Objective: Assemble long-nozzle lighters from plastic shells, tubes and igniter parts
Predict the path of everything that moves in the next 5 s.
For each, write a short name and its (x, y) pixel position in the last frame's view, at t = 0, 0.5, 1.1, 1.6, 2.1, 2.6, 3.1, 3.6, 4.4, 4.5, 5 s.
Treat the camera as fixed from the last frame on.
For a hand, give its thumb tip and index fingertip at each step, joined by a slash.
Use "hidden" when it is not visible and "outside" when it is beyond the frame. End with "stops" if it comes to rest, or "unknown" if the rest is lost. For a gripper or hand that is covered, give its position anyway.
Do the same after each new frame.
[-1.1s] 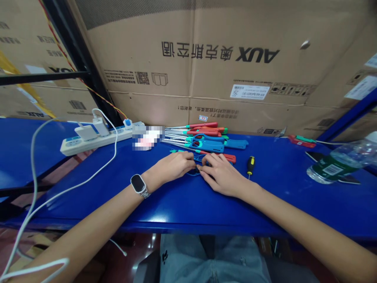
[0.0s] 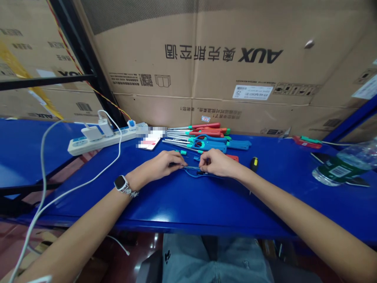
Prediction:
blue lighter shell with igniter wires: (202, 171) (202, 172) (204, 171) (204, 172) (204, 172) (205, 172) (209, 172) (206, 171) (205, 170) (205, 170) (210, 170)
small green plastic collar: (176, 151) (176, 151) (176, 151) (176, 151) (176, 151) (176, 151) (176, 151) (176, 151) (177, 154) (177, 154) (189, 147)
left hand: (185, 166)/(189, 168) (182, 169)/(186, 170) (182, 170)/(185, 173) (185, 169)/(186, 170) (185, 168)/(183, 174) (186, 171)/(187, 168) (186, 171)/(189, 167) (198, 177)/(197, 169) (175, 157)/(181, 153) (177, 158)/(181, 154) (189, 152)/(188, 151)
right hand: (205, 170)/(202, 172) (204, 170)/(201, 171) (205, 170)/(203, 171) (205, 169)/(203, 171) (205, 170)/(203, 171) (206, 170)/(202, 172) (204, 168)/(202, 168) (204, 166)/(202, 171) (203, 163)/(200, 167) (203, 162)/(200, 166) (205, 155)/(203, 158)

